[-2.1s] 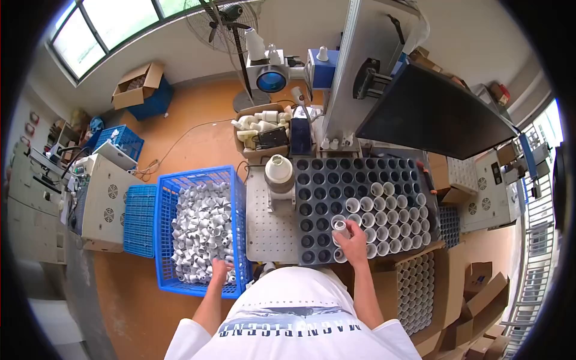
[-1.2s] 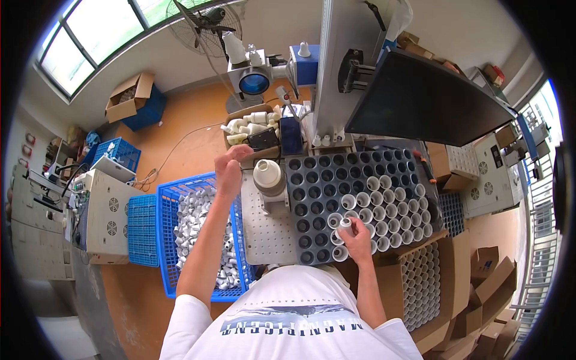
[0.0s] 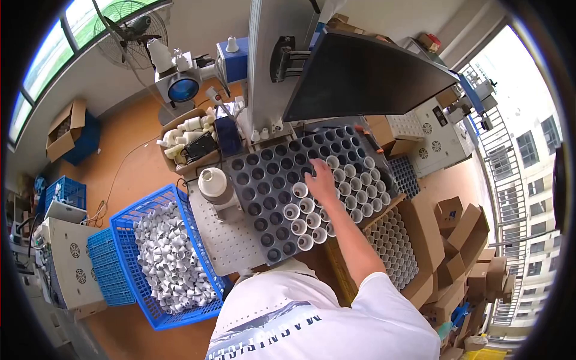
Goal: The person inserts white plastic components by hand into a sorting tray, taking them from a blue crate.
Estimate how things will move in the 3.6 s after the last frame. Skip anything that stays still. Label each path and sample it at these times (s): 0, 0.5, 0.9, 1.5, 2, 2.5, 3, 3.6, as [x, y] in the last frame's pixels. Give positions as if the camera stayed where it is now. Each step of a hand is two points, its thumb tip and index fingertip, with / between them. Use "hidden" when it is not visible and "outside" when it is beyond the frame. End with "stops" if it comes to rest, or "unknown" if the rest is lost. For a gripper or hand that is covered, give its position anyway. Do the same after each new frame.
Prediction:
white plastic cup housing: [212, 180] [212, 180] [212, 180] [212, 180] [212, 180] [212, 180] [212, 180] [140, 245]
white plastic cup housing: [332, 163] [336, 160] [284, 221] [266, 238] [268, 237] [276, 234] [286, 225] [208, 181]
left hand: [218, 323]/[218, 323] [179, 280]/[176, 278] [206, 316]/[203, 315] [202, 295]/[201, 291] [200, 298]/[196, 294] [193, 265]/[192, 264] [173, 192]/[183, 183] [127, 241]/[137, 240]
right hand: [308, 175]/[311, 160] [339, 165]/[344, 154] [286, 227]/[295, 221] [265, 243]/[280, 238] [268, 241]/[282, 237] [274, 238]/[288, 235] [284, 229]/[297, 227] [207, 189]/[221, 187]

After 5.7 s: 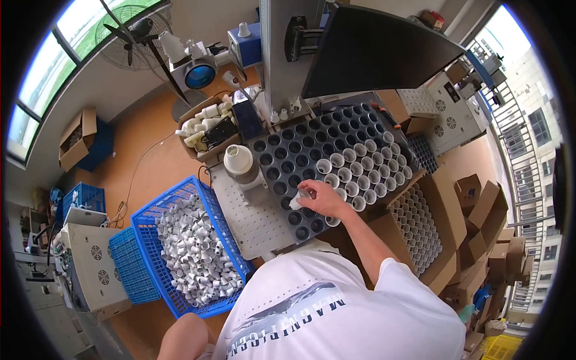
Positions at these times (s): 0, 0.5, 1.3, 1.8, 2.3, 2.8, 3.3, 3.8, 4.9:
white plastic cup housing: [238, 158] [238, 158] [238, 158] [212, 162] hidden hidden hidden hidden hidden
white plastic cup housing: hidden hidden [324, 178] [248, 151] [237, 159] stops
white plastic cup housing: [324, 166] [324, 166] [324, 166] [324, 166] [324, 166] [337, 159] [338, 173] [381, 214] [344, 197]

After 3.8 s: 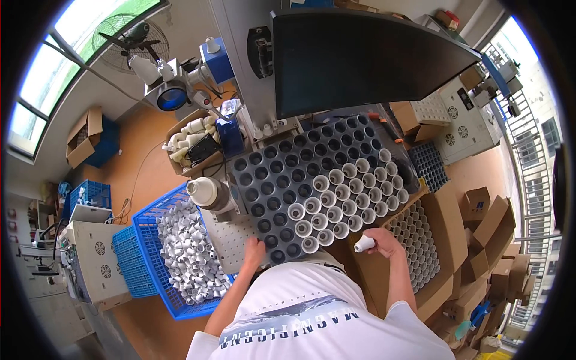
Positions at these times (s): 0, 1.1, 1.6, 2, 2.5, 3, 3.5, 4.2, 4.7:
white plastic cup housing: [364, 244] [313, 232] [290, 219] [238, 190] [200, 191] stops
white plastic cup housing: [384, 156] [384, 156] [384, 156] [384, 156] [384, 156] [384, 156] [384, 155] [391, 153] [278, 209]
white plastic cup housing: hidden hidden hidden hidden hidden hidden hidden [393, 167] [285, 227]
left hand: [259, 243]/[260, 244] [181, 221]/[187, 212] [171, 202]/[171, 180] [183, 195]/[187, 178] [149, 239]/[150, 231] [195, 264]/[199, 261] [208, 269]/[211, 267] [217, 273]/[221, 269] [206, 263]/[211, 255]
right hand: [366, 232]/[361, 237] [318, 223]/[312, 222] [286, 227]/[296, 219] [231, 200]/[247, 199] [194, 201]/[207, 198] [232, 198]/[238, 192] [379, 161]/[389, 145] [389, 152]/[395, 139] [276, 218]/[281, 199]

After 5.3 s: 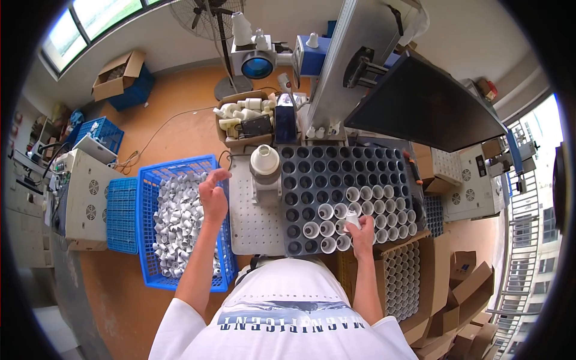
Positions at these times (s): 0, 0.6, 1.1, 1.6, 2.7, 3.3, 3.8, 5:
white plastic cup housing: [265, 158] [265, 158] [267, 158] [179, 194] hidden hidden hidden hidden
white plastic cup housing: [353, 220] [350, 218] [326, 196] [265, 158] stops
white plastic cup housing: [311, 229] [311, 229] [311, 229] [311, 229] [318, 227] stops
left hand: [218, 191]/[228, 177] [237, 156]/[247, 142] [254, 154]/[267, 142] [169, 202]/[172, 194] [232, 223]/[240, 214] [234, 219]/[243, 211] [232, 220]/[241, 212] [227, 177]/[237, 163]
right hand: [347, 222]/[357, 221] [348, 219]/[359, 226] [324, 197]/[332, 203] [259, 167]/[271, 163] [324, 234]/[326, 219] [322, 232]/[334, 230] [316, 233]/[330, 232] [316, 231]/[329, 231]

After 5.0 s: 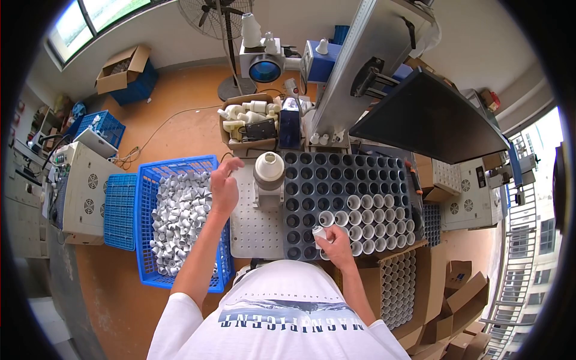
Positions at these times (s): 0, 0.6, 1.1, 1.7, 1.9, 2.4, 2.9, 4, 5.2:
white plastic cup housing: [269, 166] [201, 169] hidden hidden hidden hidden hidden hidden hidden
white plastic cup housing: [320, 235] [269, 165] [269, 165] [269, 165] [269, 165] [269, 165] [269, 165] [269, 165] [168, 227]
white plastic cup housing: [326, 219] [326, 219] [329, 220] [333, 222] [323, 234] [319, 230] [317, 237] [318, 237] [270, 163]
left hand: [231, 182]/[241, 168] [188, 170]/[198, 167] [181, 238]/[184, 230] [240, 230]/[248, 221] [259, 244]/[267, 238] [262, 247]/[270, 242] [260, 248]/[268, 242] [241, 220]/[250, 213] [165, 229]/[167, 220]
right hand: [317, 238]/[330, 240] [267, 172]/[281, 175] [309, 208]/[318, 206] [338, 224]/[343, 213] [329, 233]/[330, 224] [320, 237]/[328, 228] [314, 239]/[329, 241] [316, 238]/[329, 241] [265, 172]/[278, 174]

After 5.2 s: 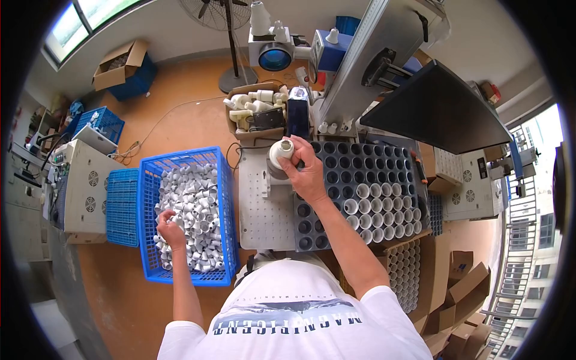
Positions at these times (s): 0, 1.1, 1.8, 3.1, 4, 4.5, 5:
white plastic cup housing: [283, 152] [277, 155] [277, 155] [277, 155] [173, 191] hidden hidden
white plastic cup housing: hidden [338, 219] [328, 221] [331, 225] [282, 152] stops
left hand: [173, 223]/[175, 213] [270, 235]/[278, 227] [277, 240]/[285, 233] [265, 225]/[274, 217] [166, 194]/[171, 184] [226, 229]/[231, 222] [259, 224]/[268, 217]
right hand: [281, 161]/[294, 162] [343, 222]/[347, 210] [329, 228]/[336, 218] [329, 229]/[341, 230] [280, 160]/[292, 160] [337, 208]/[344, 203] [336, 249]/[337, 233]

